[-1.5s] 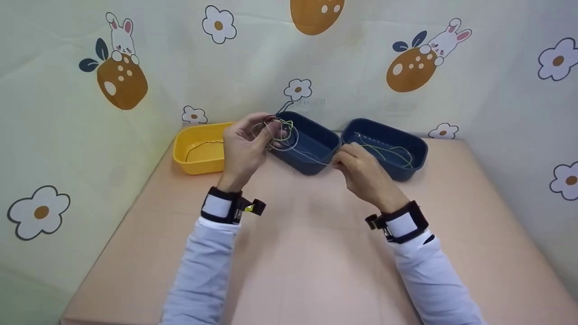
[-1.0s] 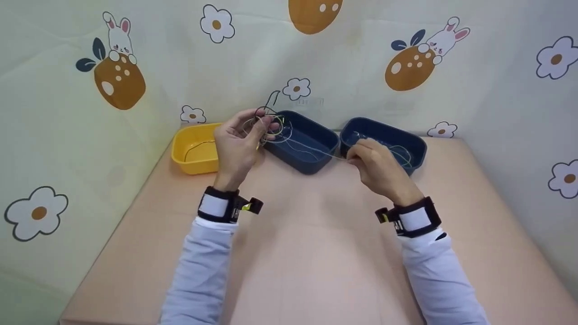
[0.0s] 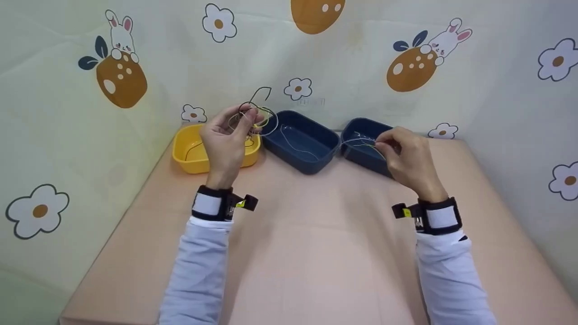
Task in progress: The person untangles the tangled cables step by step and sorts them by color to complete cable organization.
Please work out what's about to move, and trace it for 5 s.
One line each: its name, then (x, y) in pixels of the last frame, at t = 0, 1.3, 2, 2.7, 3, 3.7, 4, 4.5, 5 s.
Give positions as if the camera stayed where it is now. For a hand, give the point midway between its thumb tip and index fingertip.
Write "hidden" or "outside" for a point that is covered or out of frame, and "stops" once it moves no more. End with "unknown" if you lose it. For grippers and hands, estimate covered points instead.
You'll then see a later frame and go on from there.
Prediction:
tangled cable bundle: (258, 119) (276, 126) (293, 138) (326, 164) (326, 166) (318, 168) (314, 163) (307, 156) (284, 142)
white cable: (361, 141) (305, 144) (312, 153) stops
black cable: (260, 92) (278, 100) (306, 137) (332, 172) (333, 172) (344, 151) (349, 145) (350, 144) (338, 149)
left hand: (250, 112) (267, 120) (287, 130) (320, 156) (321, 159) (313, 158) (311, 155) (301, 147) (277, 130)
right hand: (374, 147) (313, 143) (320, 148) (344, 150) (346, 149) (369, 139) (379, 135) (383, 147) (371, 169)

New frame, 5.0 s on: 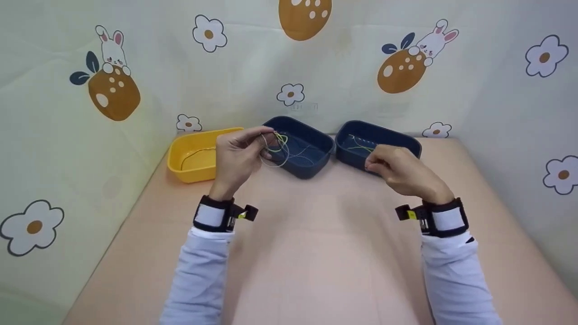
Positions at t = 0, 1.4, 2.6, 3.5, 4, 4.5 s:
tangled cable bundle: (275, 148) (262, 144) (230, 132) (236, 131) (239, 132) (244, 135)
black cable: (330, 153) (396, 120) (235, 127) (192, 144) (199, 148) (199, 148)
black cable: hidden hidden (229, 120) (236, 122) (239, 123) (242, 124)
left hand: (269, 137) (256, 133) (219, 120) (225, 121) (230, 121) (236, 124)
right hand: (364, 171) (409, 128) (277, 140) (237, 153) (249, 155) (255, 156)

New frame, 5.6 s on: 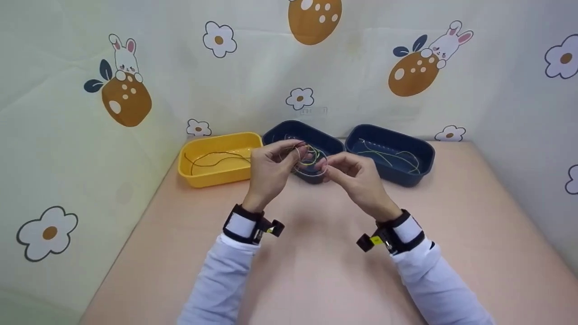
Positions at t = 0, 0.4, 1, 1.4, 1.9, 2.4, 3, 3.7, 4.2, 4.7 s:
tangled cable bundle: (310, 160) (314, 159) (307, 156) (295, 151) (288, 152) (287, 157) (280, 151) (248, 130) stops
black cable: (314, 166) (326, 166) (337, 163) (341, 151) (339, 151) (345, 146) (380, 130) (308, 114) (247, 136) (226, 157)
left hand: (302, 150) (307, 154) (296, 152) (285, 148) (277, 149) (279, 153) (273, 147) (238, 130) stops
right hand: (318, 171) (328, 164) (337, 160) (356, 157) (368, 154) (377, 149) (395, 136) (332, 137) (261, 144) (239, 159)

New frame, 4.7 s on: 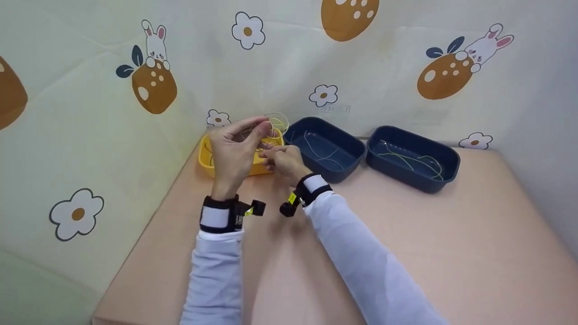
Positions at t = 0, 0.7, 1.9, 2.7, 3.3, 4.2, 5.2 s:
tangled cable bundle: (275, 125) (307, 140) (342, 161) (332, 161) (321, 156) (309, 151) (294, 141)
black cable: (258, 152) (232, 159) stops
white cable: hidden hidden (364, 150) (372, 154) (371, 165) (373, 152) (364, 146)
left hand: (264, 125) (299, 137) (336, 156) (328, 158) (318, 153) (306, 147) (287, 133)
right hand: (261, 153) (301, 159) (364, 162) (381, 158) (391, 152) (411, 141) (415, 142)

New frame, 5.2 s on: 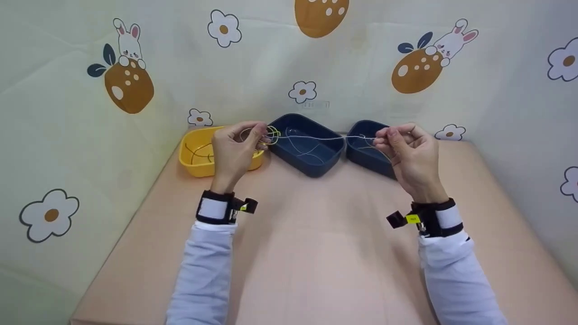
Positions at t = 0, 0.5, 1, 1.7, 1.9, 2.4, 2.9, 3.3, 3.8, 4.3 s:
tangled cable bundle: (269, 135) (259, 130) (264, 132) (271, 135) (272, 135) (282, 138) (316, 151) (322, 160) (320, 161) (297, 147)
white cable: (334, 138) (367, 139) (337, 137) (301, 149) (310, 153) stops
left hand: (263, 128) (252, 124) (257, 125) (264, 127) (265, 128) (276, 132) (310, 146) (319, 154) (317, 156) (297, 145)
right hand: (385, 134) (395, 130) (349, 128) (317, 153) (317, 154) (328, 149) (328, 158) (326, 165) (333, 158) (338, 164)

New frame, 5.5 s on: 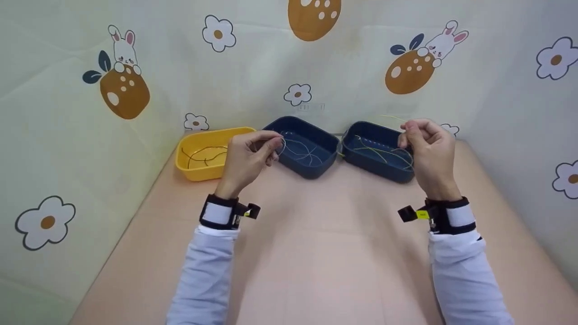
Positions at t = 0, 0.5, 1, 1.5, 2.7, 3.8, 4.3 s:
tangled cable bundle: (280, 145) (284, 147) (289, 148) (297, 153) (326, 162) (317, 142) (318, 137)
yellow-green cable: (379, 122) (389, 132) (384, 144) (373, 149) (389, 151) hidden hidden
left hand: (279, 144) (281, 142) (287, 144) (294, 148) (317, 161) (270, 132) (264, 134)
right hand: (400, 128) (415, 120) (397, 137) (377, 148) (331, 166) (363, 145) (370, 142)

